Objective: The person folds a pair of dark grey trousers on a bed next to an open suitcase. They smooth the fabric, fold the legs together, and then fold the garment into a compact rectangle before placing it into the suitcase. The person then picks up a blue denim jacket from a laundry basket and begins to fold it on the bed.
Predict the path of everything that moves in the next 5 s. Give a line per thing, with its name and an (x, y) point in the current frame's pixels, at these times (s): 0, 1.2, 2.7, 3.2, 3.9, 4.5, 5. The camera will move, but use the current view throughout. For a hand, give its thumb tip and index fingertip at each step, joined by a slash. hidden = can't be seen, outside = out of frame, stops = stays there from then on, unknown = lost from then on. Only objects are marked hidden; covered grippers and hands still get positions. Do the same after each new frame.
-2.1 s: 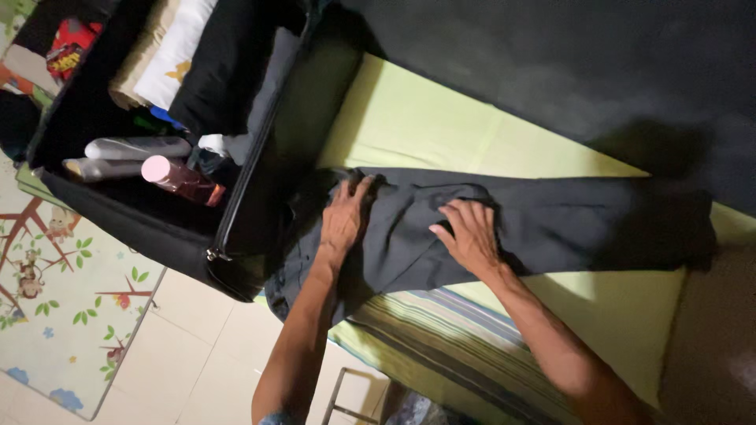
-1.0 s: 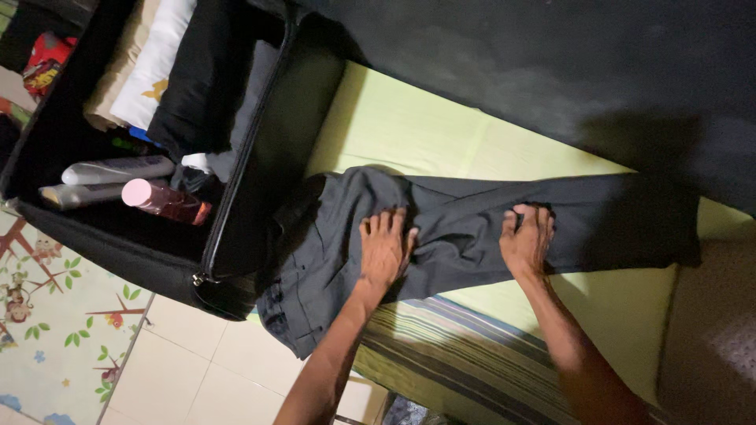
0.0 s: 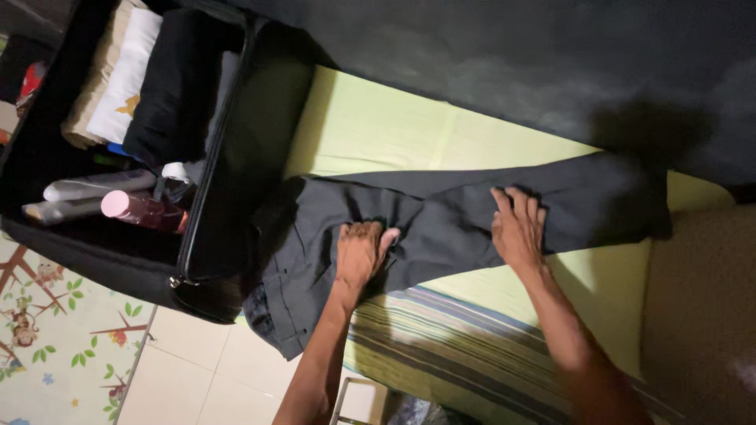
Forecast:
left hand: (394, 231)/(378, 235) (386, 282)/(386, 264) (415, 282)/(423, 263) (406, 261)/(400, 235) (482, 267)/(491, 246) (502, 265)/(510, 251) (475, 262)/(470, 235)
right hand: (498, 214)/(498, 196) (520, 230)/(526, 230) (478, 169)/(482, 167) (498, 188)/(506, 186) (611, 195)/(647, 175) (676, 164)/(690, 164) (641, 202)/(685, 176)

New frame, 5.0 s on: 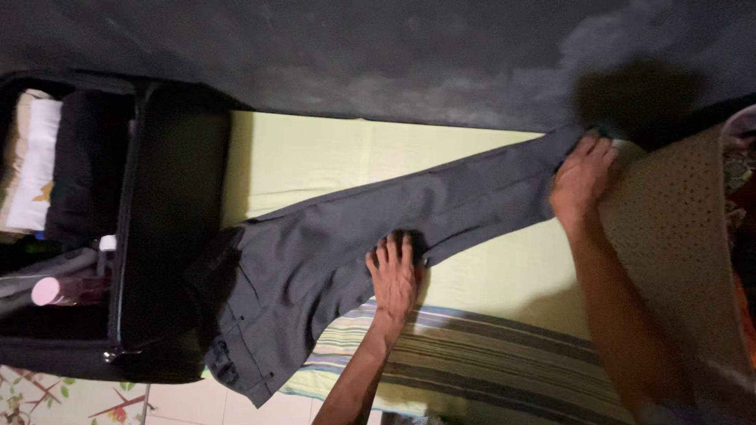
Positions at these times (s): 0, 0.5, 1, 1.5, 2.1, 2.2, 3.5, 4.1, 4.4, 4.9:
dark grey trousers: (384, 224) (384, 233) (368, 239) (375, 237) (366, 239) (359, 239) (349, 243) (362, 242) (365, 245) (378, 243)
left hand: (419, 261)/(408, 237) (381, 288)/(378, 265) (322, 284)/(308, 265) (325, 301)/(326, 291) (275, 310)/(270, 308) (250, 296)/(233, 298) (209, 337)/(206, 349) (237, 331)/(218, 331) (371, 274)/(356, 249) (371, 270)/(355, 243)
right hand: (562, 170)/(593, 138) (408, 200)/(412, 174) (388, 194)/(386, 184) (418, 263)/(414, 263) (415, 255)/(417, 257) (385, 257)/(383, 256) (285, 288)/(272, 259) (328, 286)/(333, 252) (379, 257)/(384, 226) (476, 196)/(484, 169)

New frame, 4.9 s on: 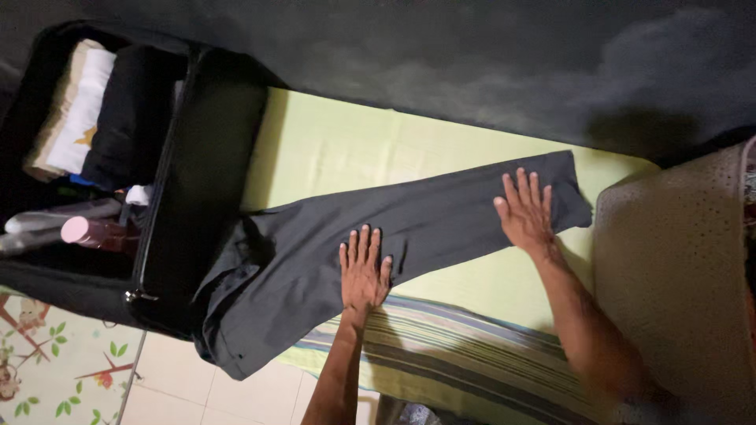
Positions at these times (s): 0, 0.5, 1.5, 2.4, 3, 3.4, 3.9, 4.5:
dark grey trousers: (396, 233) (395, 238) (417, 230) (423, 226) (418, 228) (414, 227) (409, 224) (406, 230)
left hand: (387, 257)/(375, 229) (485, 250)/(480, 217) (517, 232)/(509, 205) (477, 241)/(451, 206) (398, 282)/(401, 261) (431, 225)/(419, 198) (434, 228)/(416, 198) (415, 230)/(404, 204)
right hand: (498, 198)/(508, 174) (488, 222)/(492, 196) (568, 168)/(593, 166) (623, 149)/(631, 139) (624, 152)/(633, 139) (500, 189)/(507, 185) (525, 186)/(536, 161) (443, 221)/(443, 195)

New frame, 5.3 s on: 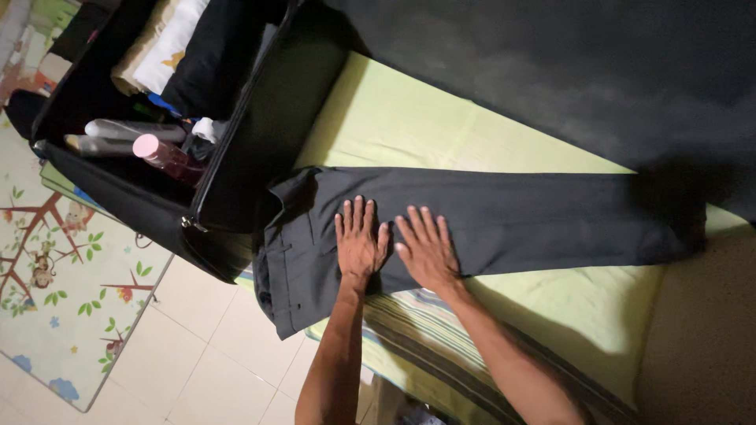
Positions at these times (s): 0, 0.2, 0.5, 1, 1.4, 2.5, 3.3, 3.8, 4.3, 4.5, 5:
dark grey trousers: (455, 224) (448, 228) (450, 228) (449, 225) (438, 228) (454, 223) (453, 229) (452, 230) (455, 228) (455, 229) (461, 232)
left hand: (383, 227)/(368, 202) (383, 228)/(369, 203) (381, 234)/(366, 209) (314, 251)/(296, 225) (341, 226)/(330, 199) (375, 234)/(362, 206) (463, 284)/(465, 265) (437, 277)/(441, 262) (445, 280)/(437, 273) (472, 268)/(462, 240) (442, 248)/(428, 213)
right hand: (398, 245)/(400, 216) (450, 234)/(462, 208) (489, 223)/(498, 202) (481, 228)/(502, 198) (428, 225)/(434, 201) (405, 235)/(408, 209) (508, 279)/(513, 270) (520, 268)/(518, 264) (518, 258)/(524, 260) (503, 239)/(507, 232) (528, 220)/(538, 194)

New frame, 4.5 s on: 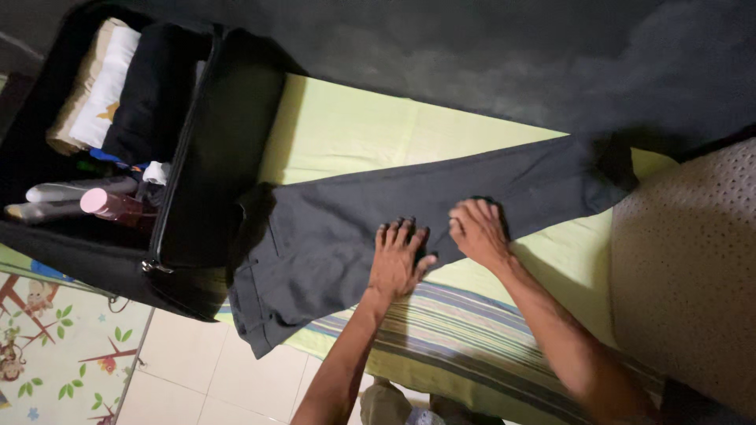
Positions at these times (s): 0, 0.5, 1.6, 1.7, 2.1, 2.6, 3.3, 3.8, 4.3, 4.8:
dark grey trousers: (411, 222) (418, 224) (421, 213) (423, 212) (391, 227) (364, 238) (325, 240) (333, 230) (342, 233) (339, 236)
left hand: (432, 255)/(419, 231) (401, 242)/(383, 211) (453, 211)/(441, 187) (453, 211)/(442, 186) (491, 187)/(485, 177) (408, 208)/(411, 206) (243, 245)/(238, 248) (244, 251)/(242, 259) (251, 252)/(239, 265) (252, 248)/(238, 254)
right hand: (457, 224)/(460, 217) (477, 202)/(482, 177) (604, 161)/(633, 152) (600, 161)/(636, 145) (511, 178)/(550, 139) (422, 235)/(422, 205) (325, 246)/(320, 221) (272, 269)/(263, 244) (341, 226)/(348, 201) (414, 202)/(428, 199)

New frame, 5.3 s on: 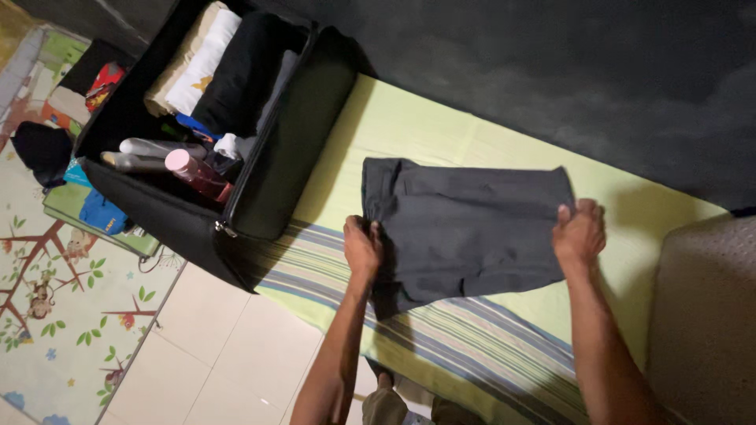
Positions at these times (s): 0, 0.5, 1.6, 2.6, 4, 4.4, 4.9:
left hand: (374, 222)/(359, 218) (394, 215)/(368, 209) (383, 223)/(365, 206) (406, 265)/(369, 241) (375, 233)/(372, 236) (403, 209)/(392, 188) (381, 253)/(366, 243)
right hand: (562, 206)/(579, 204) (419, 238)/(423, 213) (450, 232)/(456, 208) (484, 232)/(496, 209) (423, 234)/(432, 226) (423, 242)/(437, 229) (416, 247)/(421, 229)

